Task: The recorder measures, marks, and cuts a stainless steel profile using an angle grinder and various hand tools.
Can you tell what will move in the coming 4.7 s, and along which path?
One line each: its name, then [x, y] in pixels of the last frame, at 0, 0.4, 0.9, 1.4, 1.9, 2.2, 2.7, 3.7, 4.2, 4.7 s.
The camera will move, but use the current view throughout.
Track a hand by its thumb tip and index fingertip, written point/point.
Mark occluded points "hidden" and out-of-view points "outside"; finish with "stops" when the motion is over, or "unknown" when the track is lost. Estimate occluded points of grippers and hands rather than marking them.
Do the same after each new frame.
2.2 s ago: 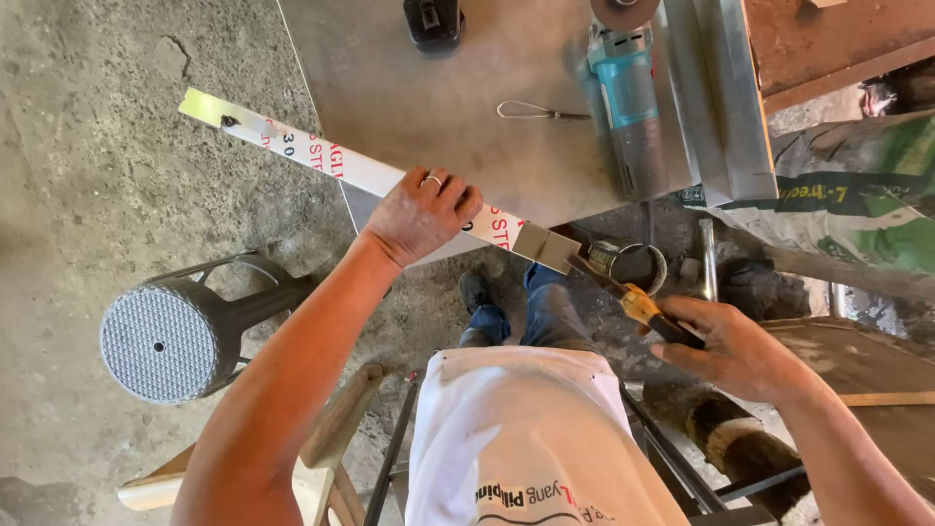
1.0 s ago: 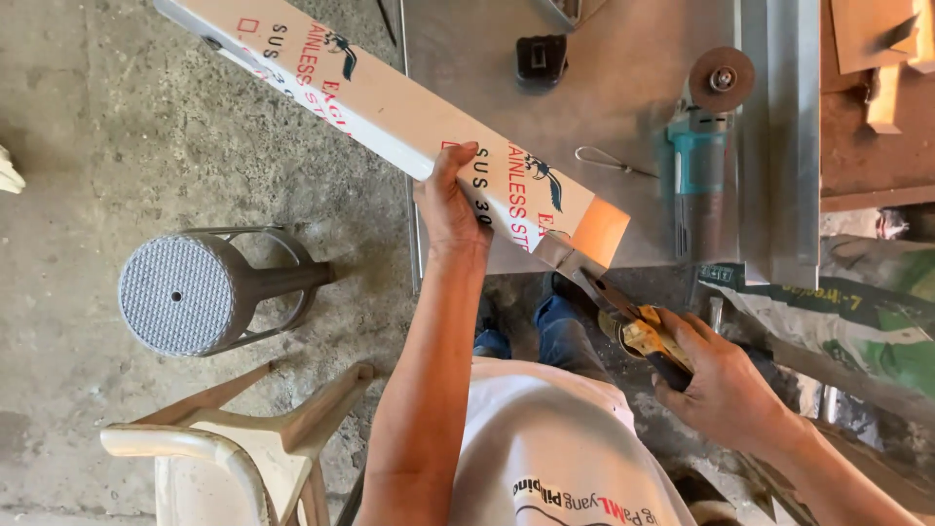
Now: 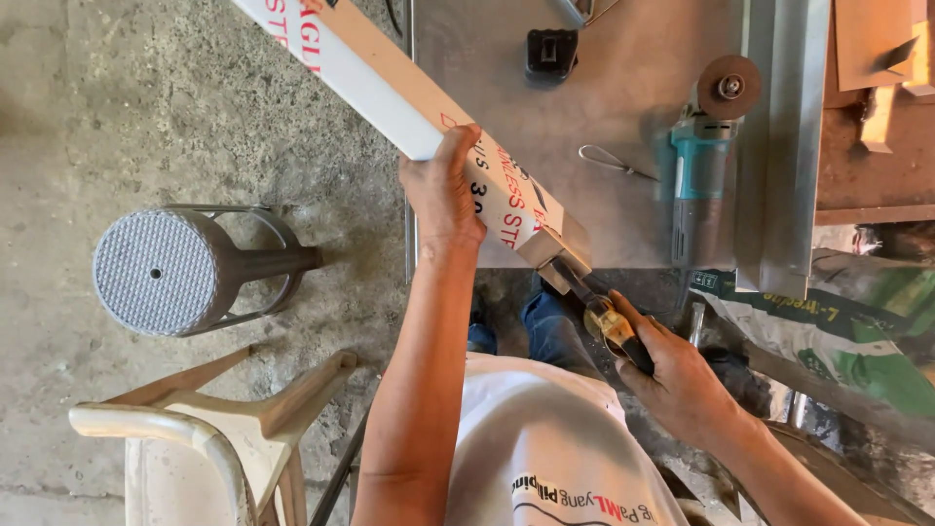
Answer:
stainless steel channel with printed film: [409, 110] [429, 118] [442, 104] [393, 114] [387, 113] [385, 113] [391, 116] [424, 83] [441, 92] [430, 95]
yellow-handled pliers: [606, 319] [613, 321] [626, 314] [623, 322] [606, 303] [604, 308] [613, 281] [604, 333] [618, 321] [611, 361]
left hand: [470, 130]/[446, 123] [478, 122]/[409, 105] [491, 112]/[409, 92] [467, 108]/[422, 126] [462, 106]/[416, 136] [461, 110]/[410, 138] [465, 112]/[415, 136] [469, 97]/[453, 83] [466, 119]/[452, 88] [478, 145]/[478, 88]
right hand: [615, 364]/[617, 286] [604, 366]/[617, 351] [626, 369]/[622, 352] [626, 367]/[627, 330] [598, 346]/[622, 310] [599, 356]/[609, 334] [602, 314]/[629, 306] [613, 406]/[592, 362] [622, 364]/[620, 289] [610, 407]/[601, 394]

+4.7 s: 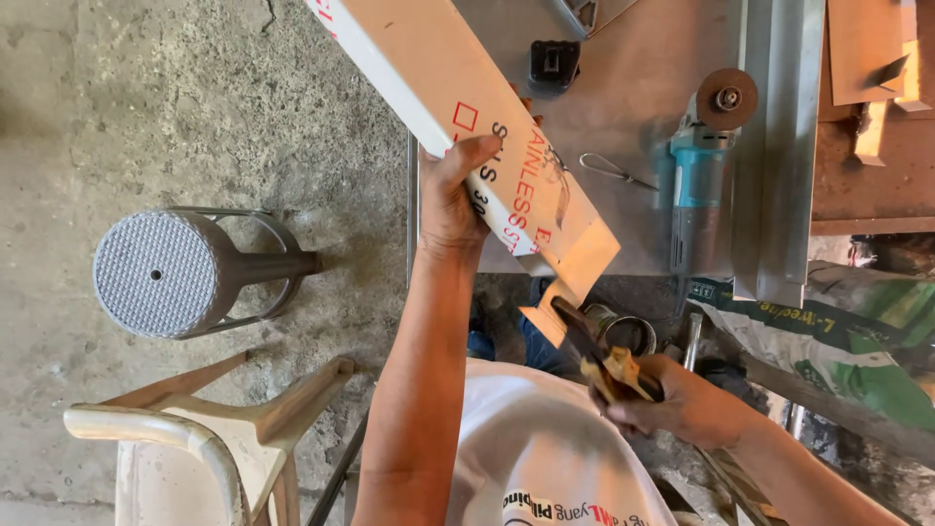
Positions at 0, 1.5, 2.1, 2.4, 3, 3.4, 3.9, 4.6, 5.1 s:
stainless steel channel with printed film: [446, 95] [389, 78] [456, 115] [460, 112] [481, 128] [481, 128] [443, 134] [473, 159] [478, 164]
yellow-handled pliers: [611, 365] [900, 186] [856, 128] [832, 148] stops
teal angle grinder: [706, 175] [706, 175] [706, 175] [683, 157] [755, 219] [792, 348] [731, 377] [655, 346] [651, 344]
left hand: [491, 146]/[491, 90] [475, 151]/[433, 140] [512, 143]/[440, 160] [511, 155]/[437, 152] [677, 344]/[632, 288] [698, 469]/[703, 454] [570, 275]/[525, 270] [515, 242]/[496, 251] [513, 243]/[514, 254]
right hand: [611, 411]/[600, 399] [874, 207]/[869, 205] [833, 147]/[857, 131] [653, 188]/[704, 164] [704, 242]/[730, 220] [881, 376]/[762, 318] [740, 369]/[716, 338] [632, 354]/[644, 336] [628, 358]/[646, 330]

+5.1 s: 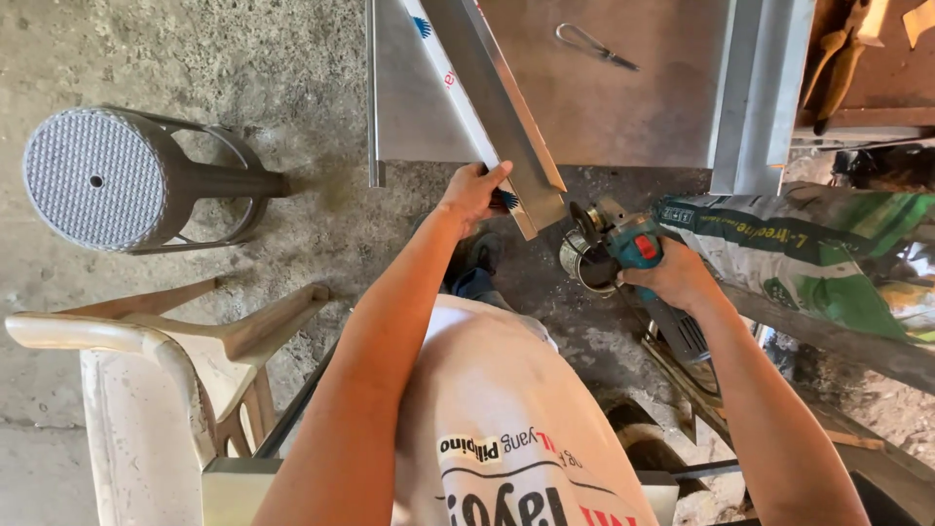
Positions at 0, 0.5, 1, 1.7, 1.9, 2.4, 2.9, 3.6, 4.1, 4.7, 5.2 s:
teal angle grinder: [646, 266] [635, 268] [636, 264] [630, 257] [631, 256] [627, 255] [627, 252] [628, 251] [632, 258] [636, 268] [636, 268]
right hand: [622, 281]/[641, 255] [611, 281]/[636, 253] [609, 276]/[636, 249] [604, 269]/[627, 243] [604, 268]/[625, 242] [602, 266]/[622, 242] [602, 265]/[623, 242] [602, 264]/[625, 238] [607, 272]/[632, 244] [613, 286]/[642, 259] [612, 285]/[639, 260]

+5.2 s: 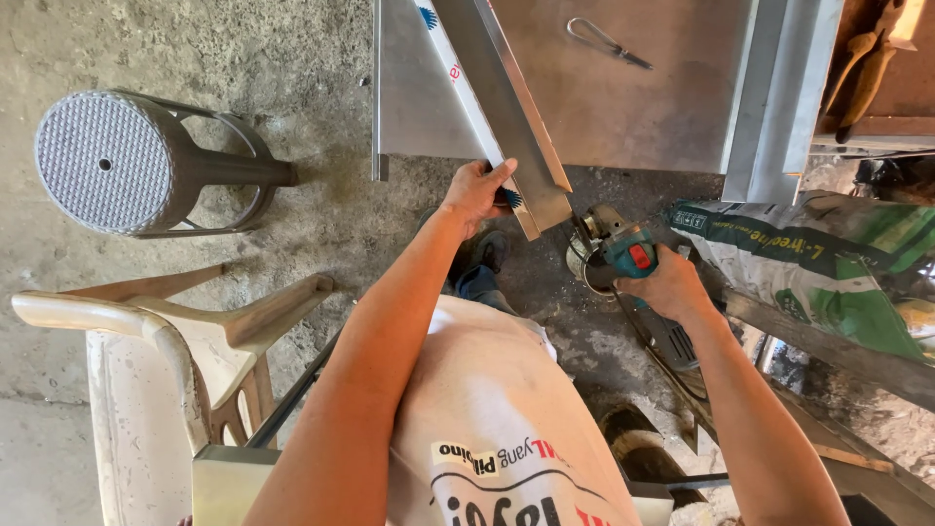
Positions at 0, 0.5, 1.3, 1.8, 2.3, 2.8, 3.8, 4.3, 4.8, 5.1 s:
stainless steel channel with printed film: [476, 70] [480, 71] [478, 71] [479, 72] [488, 60] [481, 48] [492, 56] [502, 32] [637, 46] [489, 69]
teal angle grinder: [641, 272] [636, 269] [631, 257] [634, 258] [649, 321] [838, 322] [892, 196] [919, 131] stops
left hand: [511, 160]/[511, 174] [514, 161]/[514, 175] [512, 162]/[512, 174] [513, 163]/[512, 173] [529, 172]/[525, 187] [526, 182]/[514, 203] [535, 62]/[519, 77] [535, 54]/[525, 70] [667, 90]/[654, 98] [510, 143]/[475, 81]
right hand: [617, 288]/[645, 264] [613, 282]/[640, 260] [608, 271]/[631, 248] [610, 269]/[632, 245] [666, 299]/[643, 307] [836, 325]/[828, 302] unknown

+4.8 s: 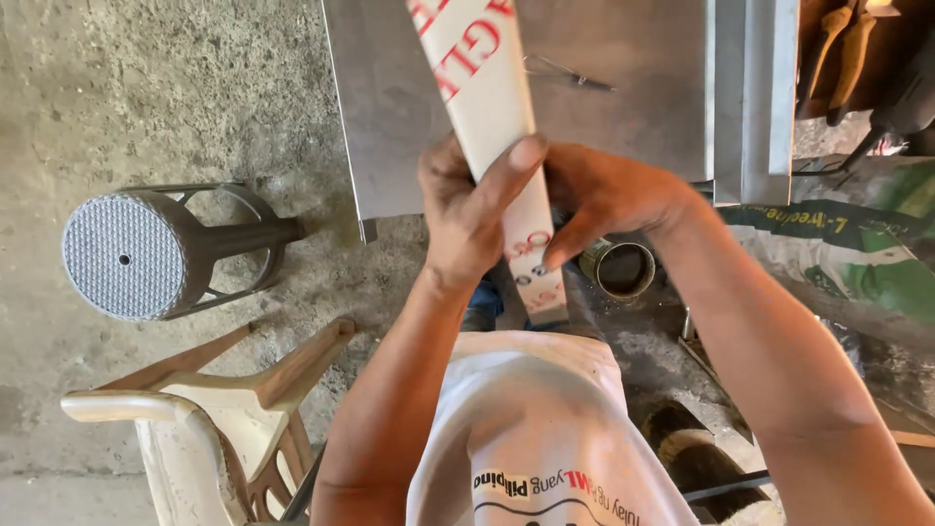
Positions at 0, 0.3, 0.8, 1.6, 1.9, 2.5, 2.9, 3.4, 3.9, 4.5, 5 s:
stainless steel channel with printed film: [489, 110] [358, 168] [490, 243] [522, 243] [519, 242] [512, 251] [547, 236] [554, 241] [549, 233] [559, 238] [551, 242]
left hand: [523, 152]/[525, 154] [373, 249]/[355, 177] [403, 256]/[408, 239] [443, 254]/[452, 245] [440, 245]/[453, 243] [442, 239]/[453, 240] [448, 237]/[454, 239] [459, 237]/[470, 235] [468, 244]/[481, 241] [461, 244]/[477, 248] [459, 246]/[472, 243]
right hand: [561, 262]/[496, 173] [515, 264]/[533, 212] [580, 244]/[578, 228] [614, 243]/[607, 214] [615, 248]/[614, 206] [660, 257]/[686, 252] [702, 216]/[734, 199] [655, 219]/[640, 213] [648, 203]/[642, 192] [672, 204]/[662, 198] [659, 210]/[655, 204]

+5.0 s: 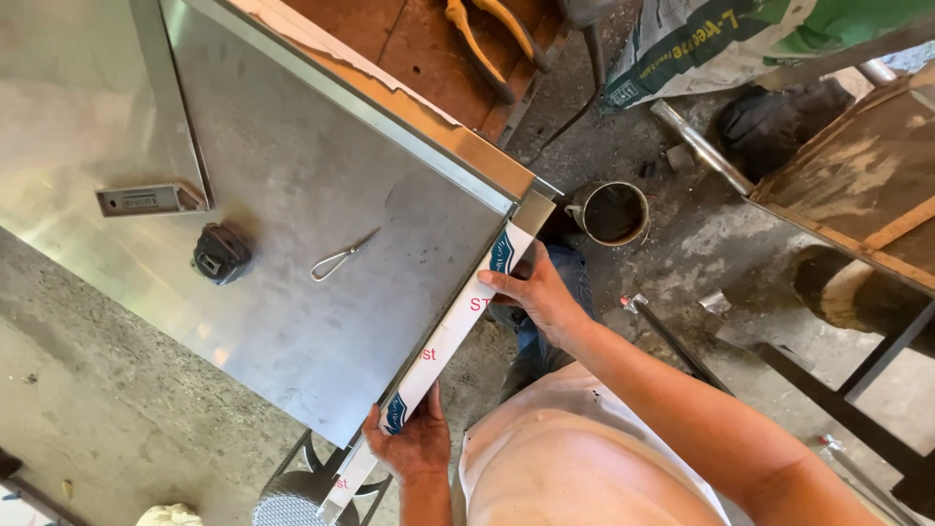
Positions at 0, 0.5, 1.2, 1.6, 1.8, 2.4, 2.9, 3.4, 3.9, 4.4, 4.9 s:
stainless steel channel with printed film: [435, 348] [403, 373] [397, 337] [407, 334] [409, 337] [406, 339] [400, 345] [383, 349] stops
left hand: [369, 406]/[395, 375] [342, 419]/[360, 395] [335, 370]/[367, 354] [347, 371]/[376, 354] [348, 372]/[375, 354] [342, 377]/[366, 359] [337, 376]/[359, 354] [330, 380]/[354, 359] [327, 383]/[361, 362] stops
right hand: [485, 274]/[513, 233] [473, 296]/[479, 272] [467, 241]/[481, 230] [471, 235]/[488, 224] [472, 236]/[488, 224] [540, 239]/[559, 192] [880, 167]/[888, 150] [458, 260]/[511, 214] [444, 253]/[503, 212] [427, 266]/[490, 224] [425, 266]/[491, 223]

